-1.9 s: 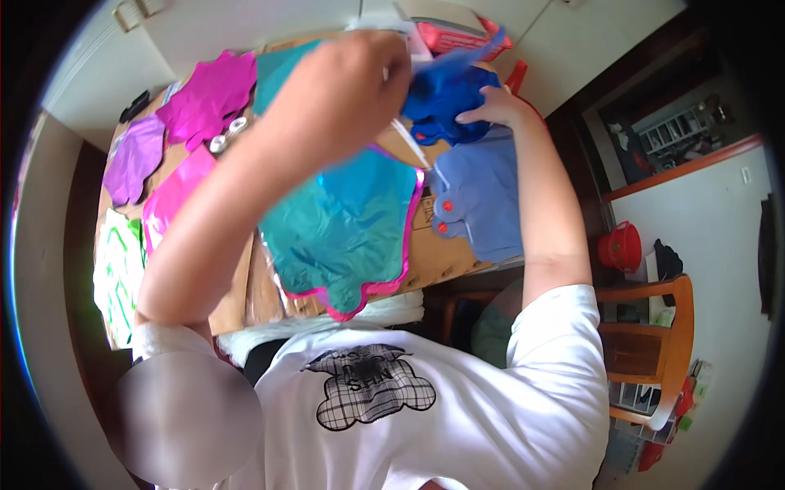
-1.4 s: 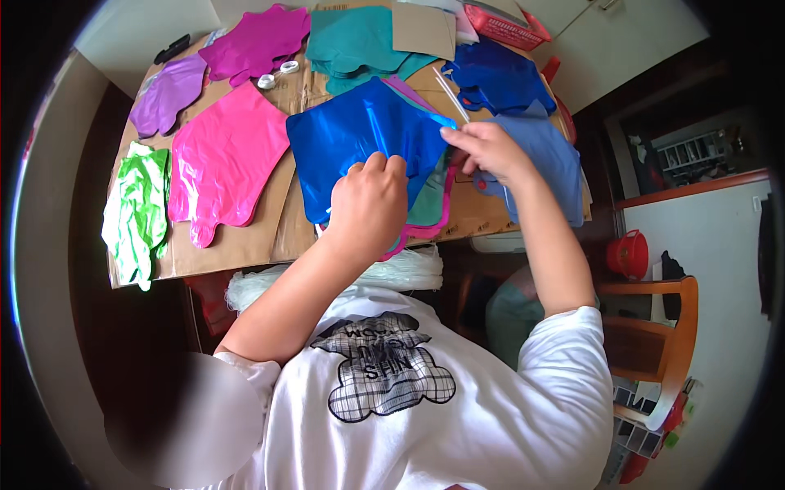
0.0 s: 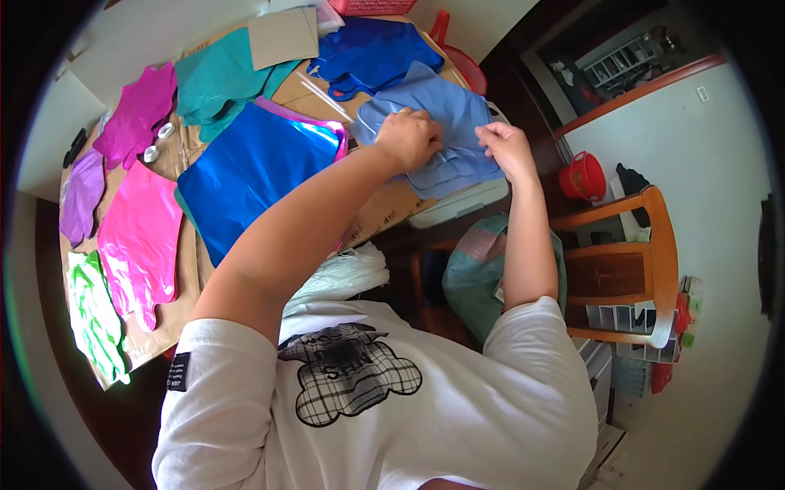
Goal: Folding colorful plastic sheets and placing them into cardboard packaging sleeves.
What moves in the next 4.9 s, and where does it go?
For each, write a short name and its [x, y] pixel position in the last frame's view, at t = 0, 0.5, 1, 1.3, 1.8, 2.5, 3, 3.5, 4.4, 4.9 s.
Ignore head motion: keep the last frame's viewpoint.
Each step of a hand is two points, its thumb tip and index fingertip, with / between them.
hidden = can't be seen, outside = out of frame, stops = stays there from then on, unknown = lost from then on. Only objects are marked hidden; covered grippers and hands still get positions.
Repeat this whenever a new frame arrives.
light blue plastic sheet: [444, 129] [455, 82] [286, 48] [202, 215] [241, 198] [233, 268] [238, 276] [243, 256] [250, 255] [255, 268]
stack of multicolored foil sheets: [270, 184] [270, 184] [270, 184] [270, 184] [273, 192] [268, 240] [273, 242] [272, 226] [275, 227] [282, 237]
left hand: [438, 146]/[432, 140] [430, 81]/[431, 87] [248, 57]/[248, 55] [281, 201]/[276, 205] [265, 273]/[263, 275] [295, 287]/[336, 267] [310, 293]/[333, 290] [310, 281]/[333, 277] [315, 278]/[333, 278] [309, 306]/[327, 311]
right hand: [477, 127]/[478, 136] [451, 164]/[454, 139] [453, 160]/[461, 141] [398, 146]/[403, 139] [294, 139]/[296, 96] [288, 171]/[269, 145] [343, 182]/[357, 170] [332, 308]/[338, 302] [335, 299]/[356, 304] [340, 266]/[337, 266]

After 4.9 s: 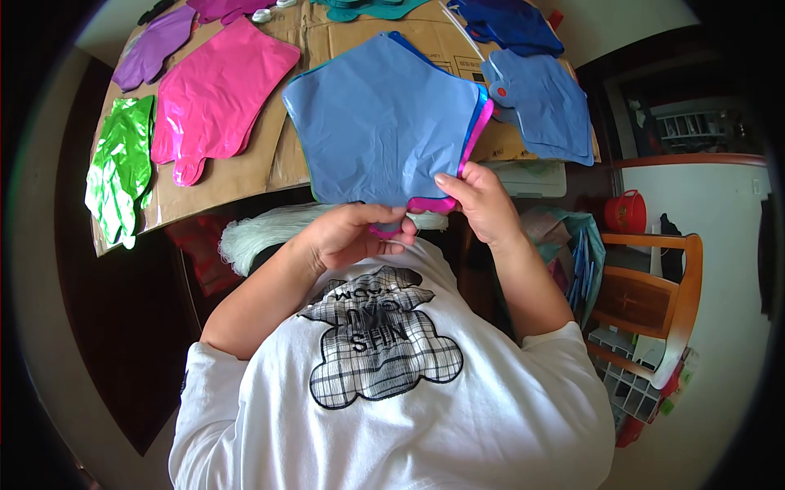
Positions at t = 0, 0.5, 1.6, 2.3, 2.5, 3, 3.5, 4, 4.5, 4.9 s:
right hand: [437, 176]/[430, 177] [434, 180]/[424, 181] [372, 42]/[382, 49] [377, 40]/[386, 47] [383, 41]/[386, 46] [375, 44]/[369, 43] [393, 47]/[376, 45] [386, 41]/[372, 41] [392, 45]/[380, 42] [395, 45]/[379, 42]

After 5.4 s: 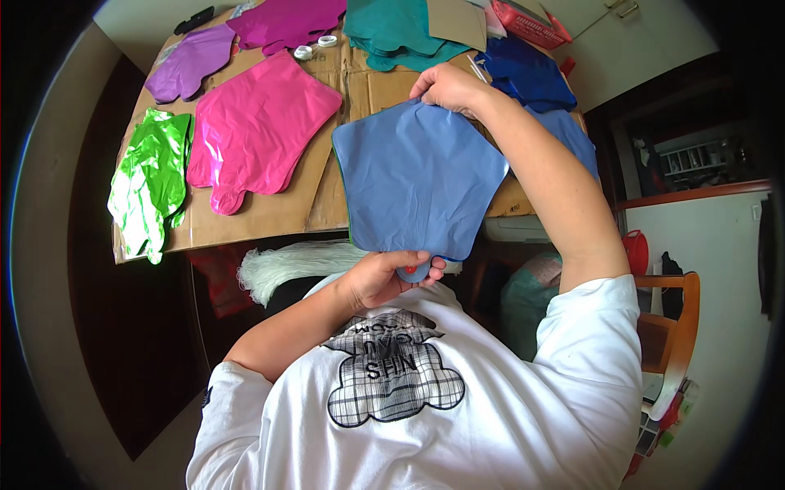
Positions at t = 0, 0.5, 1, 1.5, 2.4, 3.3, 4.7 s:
left hand: [423, 251]/[437, 257] [427, 245]/[436, 254] [427, 245]/[438, 252] [429, 241]/[439, 249] [429, 245]/[433, 254] [430, 244]/[434, 252] [425, 234]/[436, 242]
right hand: [424, 101]/[413, 97] [423, 98]/[411, 94] [421, 97]/[409, 94] [419, 97]/[408, 94] [419, 90]/[411, 88] [413, 82]/[410, 84] [426, 90]/[413, 84]

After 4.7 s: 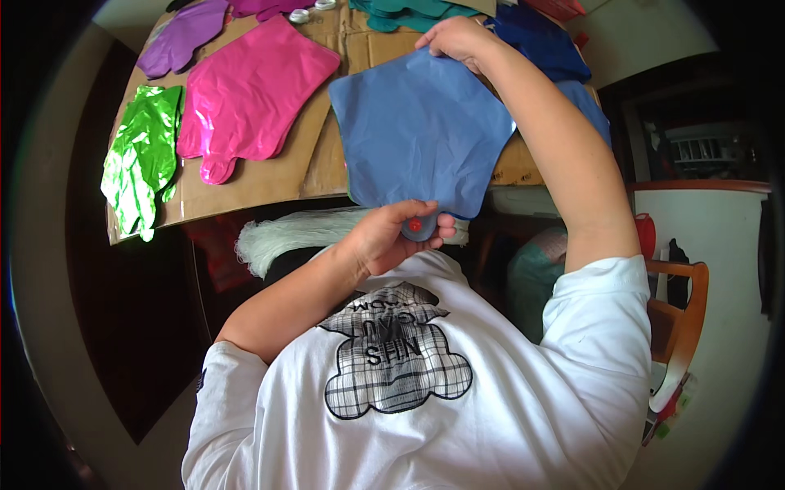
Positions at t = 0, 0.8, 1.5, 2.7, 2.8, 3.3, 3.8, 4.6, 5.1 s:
light blue plastic sheet: [421, 131] [423, 129] [422, 125] [429, 135] [432, 132] [428, 135] [430, 130] [449, 133] [450, 133]
stack of multicolored foil sheets: [421, 132] [422, 130] [421, 127] [427, 136] [429, 133] [426, 136] [427, 131] [438, 130] [439, 131]
left hand: [429, 202]/[441, 211] [437, 203]/[442, 212] [437, 197]/[440, 208] [446, 198]/[448, 209] [445, 197]/[447, 208] [445, 197]/[448, 208] [445, 200]/[449, 210] [443, 198]/[445, 209] [436, 200]/[439, 209]
right hand: [432, 53]/[418, 48] [429, 50]/[413, 44] [432, 40]/[422, 33] [373, 104]/[361, 107] [374, 99]/[362, 102] [380, 121]/[355, 104] [379, 82]/[365, 78] [427, 95]/[417, 90] [426, 95]/[419, 91]

